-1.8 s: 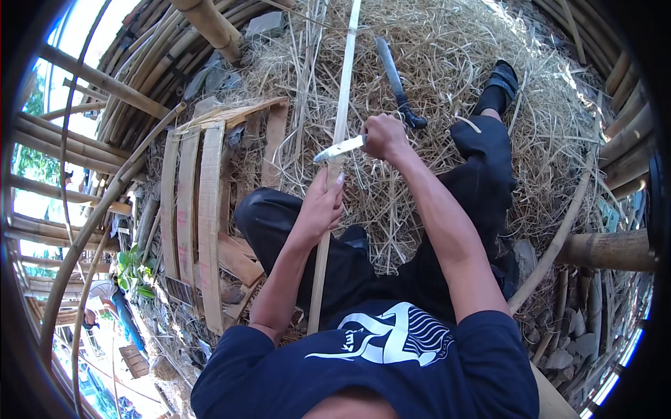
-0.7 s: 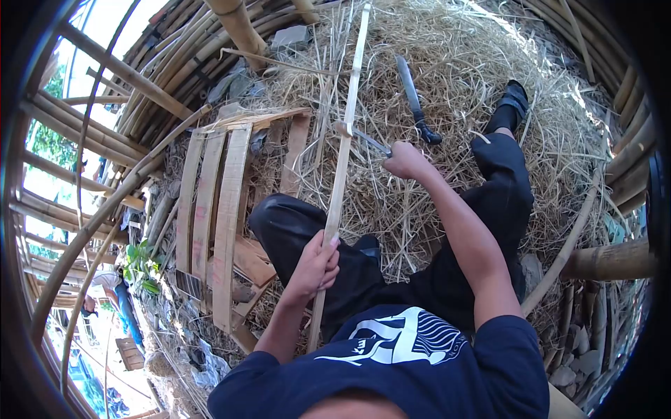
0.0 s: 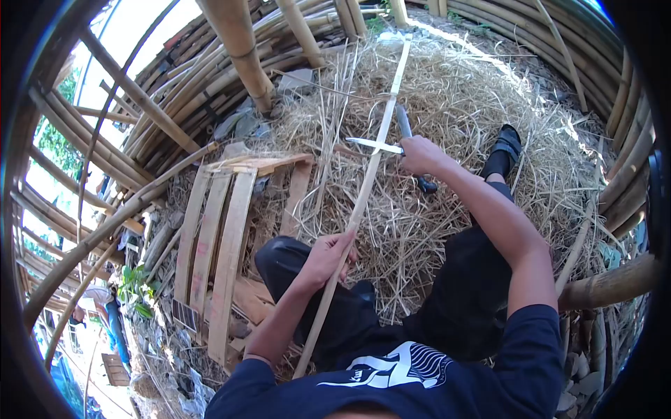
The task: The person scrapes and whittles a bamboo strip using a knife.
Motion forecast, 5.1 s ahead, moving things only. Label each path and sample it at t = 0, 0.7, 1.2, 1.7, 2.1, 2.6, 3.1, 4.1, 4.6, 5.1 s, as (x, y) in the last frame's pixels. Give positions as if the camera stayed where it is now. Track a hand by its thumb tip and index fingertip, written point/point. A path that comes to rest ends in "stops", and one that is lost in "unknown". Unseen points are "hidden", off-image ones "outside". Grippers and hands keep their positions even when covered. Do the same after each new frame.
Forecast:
long bamboo strip: (365, 194) (382, 186) (379, 182) (372, 194) (369, 197) (373, 199) (377, 198) (400, 215) (378, 205) (379, 208)
small knife with shiny blade and black handle: (390, 149) (404, 155) (395, 157) (392, 163) (387, 162) (393, 159) (396, 160) (472, 119) (435, 128) (410, 149)
left hand: (350, 230)/(353, 255) (366, 225)/(365, 253) (377, 188)/(384, 201) (372, 192)/(379, 202) (370, 193)/(376, 208) (377, 192)/(383, 204) (379, 193)/(384, 205) (375, 285)/(373, 303) (373, 227)/(374, 245) (373, 237)/(371, 254)
right hand: (406, 161)/(411, 157) (391, 148)/(396, 164) (381, 151)/(387, 166) (397, 178)/(394, 178) (389, 172)/(401, 169) (401, 167)/(415, 165) (406, 163)/(415, 162) (472, 132)/(480, 133) (442, 140)/(450, 142) (423, 152)/(427, 149)

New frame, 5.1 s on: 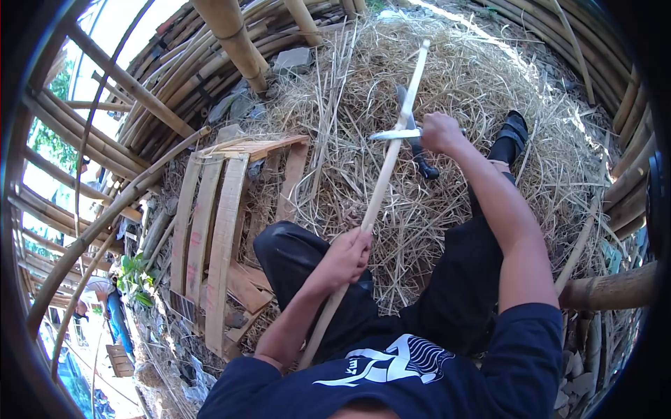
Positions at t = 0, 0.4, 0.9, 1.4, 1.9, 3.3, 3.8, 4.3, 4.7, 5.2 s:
long bamboo strip: (376, 199) (361, 194) (365, 201) (359, 209) (350, 187) (350, 219) (356, 197) (354, 209) (366, 207) (364, 200)
small knife with shiny blade and black handle: (411, 133) (418, 128) (394, 155) (478, 98) (437, 133) (400, 158) (379, 187) (370, 176) stops
left hand: (369, 230)/(367, 248) (350, 241)/(351, 259) (358, 237)/(357, 255) (315, 296)/(315, 313) (340, 222)/(342, 241) (333, 266)/(339, 282) (350, 231)/(356, 246) (353, 239)/(346, 246) (368, 248)/(357, 245) (374, 209)/(373, 218)
right hand: (426, 137)/(430, 134) (428, 140)/(433, 140) (411, 160)/(415, 157) (482, 113)/(484, 114) (422, 112)/(421, 130) (370, 132)/(380, 152) (355, 166)/(360, 183) (357, 184)/(374, 197) (372, 186)/(375, 194) (362, 184)/(375, 196)

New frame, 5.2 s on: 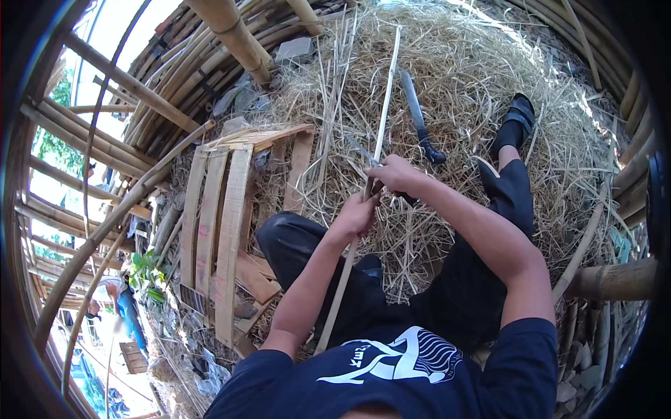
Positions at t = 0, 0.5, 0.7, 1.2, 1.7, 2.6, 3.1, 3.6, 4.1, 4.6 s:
long bamboo strip: (369, 185) (368, 196) (369, 196) (370, 196) (364, 196) (367, 226) (355, 205) (346, 179) (349, 184) (361, 217)
small knife with shiny blade and black handle: (377, 166) (385, 172) (388, 174) (382, 184) (379, 179) (421, 125) (376, 152) (360, 170) (364, 170) (401, 127)
left hand: (379, 194)/(379, 204) (373, 197)/(370, 212) (372, 200)/(369, 214) (372, 202)/(369, 208) (366, 204)/(362, 209) (342, 314)/(337, 317) (345, 257)/(342, 272) (348, 196)/(342, 209) (350, 203)/(341, 210) (346, 280)/(340, 287)
right hand: (367, 170)/(381, 181) (393, 184)/(404, 181) (397, 185)/(405, 180) (394, 194)/(402, 192) (391, 178)/(396, 177) (429, 125)/(433, 121) (394, 165)/(395, 162) (380, 180)/(383, 179) (376, 171)/(381, 170) (412, 132)/(415, 132)

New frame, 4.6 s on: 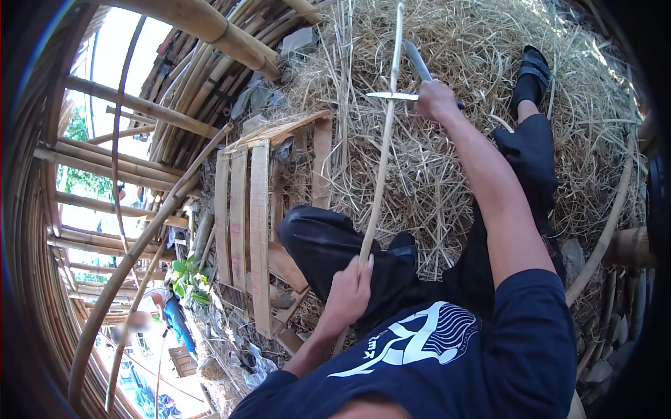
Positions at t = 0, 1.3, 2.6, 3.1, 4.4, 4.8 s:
long bamboo strip: (379, 194) (340, 173) (362, 204) (334, 183) (340, 186) (357, 183)
small knife with shiny blade and black handle: (411, 97) (373, 134) (415, 114) (351, 169) (358, 164) (386, 127)
left hand: (369, 260)/(366, 267) (344, 195)/(340, 205) (351, 277)/(345, 285) (333, 219)/(332, 235) (336, 219)/(345, 236) (354, 228)/(351, 237)
right hand: (423, 101)/(426, 100) (392, 146)/(399, 142) (422, 120)/(424, 120) (377, 170)/(380, 171) (378, 164)/(387, 169) (402, 126)/(406, 125)

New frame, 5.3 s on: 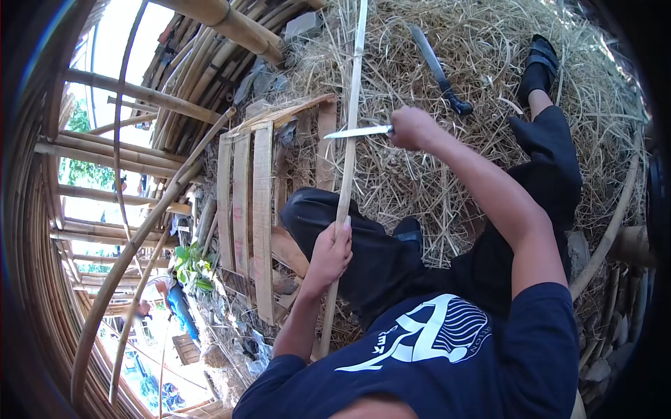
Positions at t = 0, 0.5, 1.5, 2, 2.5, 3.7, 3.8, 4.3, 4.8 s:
long bamboo strip: (347, 178) (363, 178) (347, 168) (357, 170) (329, 178) (355, 188) (352, 188) (334, 183) (336, 185)
small knife with shiny blade and black handle: (377, 130) (392, 123) (367, 144) (392, 121) (355, 171) (418, 109) (408, 111) (360, 148) (354, 173)
left hand: (348, 221)/(349, 239) (360, 231)/(356, 246) (348, 194)/(342, 201) (350, 201)/(341, 207) (328, 199)/(320, 206) (331, 265)/(325, 269) (337, 263)/(330, 268) (325, 229)/(318, 214) (330, 227)/(322, 202)
right hand: (400, 136)/(402, 137) (410, 124)/(414, 121) (389, 152)/(395, 150) (409, 130)/(413, 131) (374, 179)/(380, 176) (423, 117)/(429, 117) (413, 122)/(419, 122) (379, 155)/(384, 153) (373, 175)/(378, 173)

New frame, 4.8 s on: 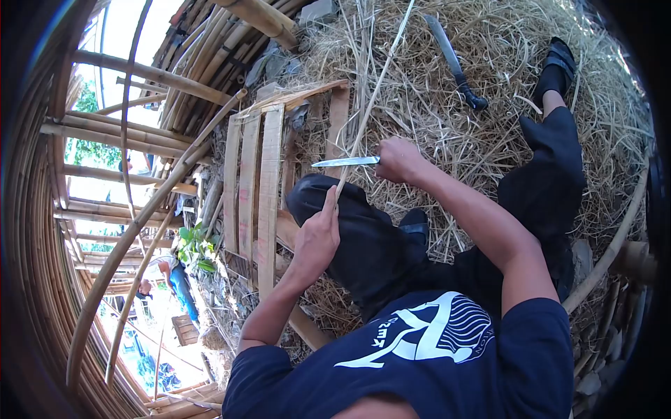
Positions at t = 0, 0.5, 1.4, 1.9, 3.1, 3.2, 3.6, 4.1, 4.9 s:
long bamboo strip: (346, 171) (349, 173) (347, 172) (360, 163) (314, 211) (315, 211) (327, 206) (364, 178) (403, 184)
small knife with shiny blade and black handle: (365, 160) (397, 125) (370, 140) (424, 87) (402, 81) (423, 81) (412, 113) (418, 101) (424, 98)
left hand: (337, 213)/(331, 187) (342, 214)/(336, 189) (342, 209)/(335, 188) (337, 232)/(332, 207) (316, 230)/(320, 209) (316, 231)/(320, 209) (327, 240)/(333, 218) (374, 188)/(376, 179) (411, 173)/(415, 159)
right hand: (384, 163)/(389, 161) (403, 135)/(408, 136) (387, 140)/(391, 140) (433, 92)/(436, 91) (410, 99)/(440, 100) (427, 97)/(451, 97) (421, 126)/(440, 125) (436, 122)/(447, 119) (399, 94)/(400, 113)

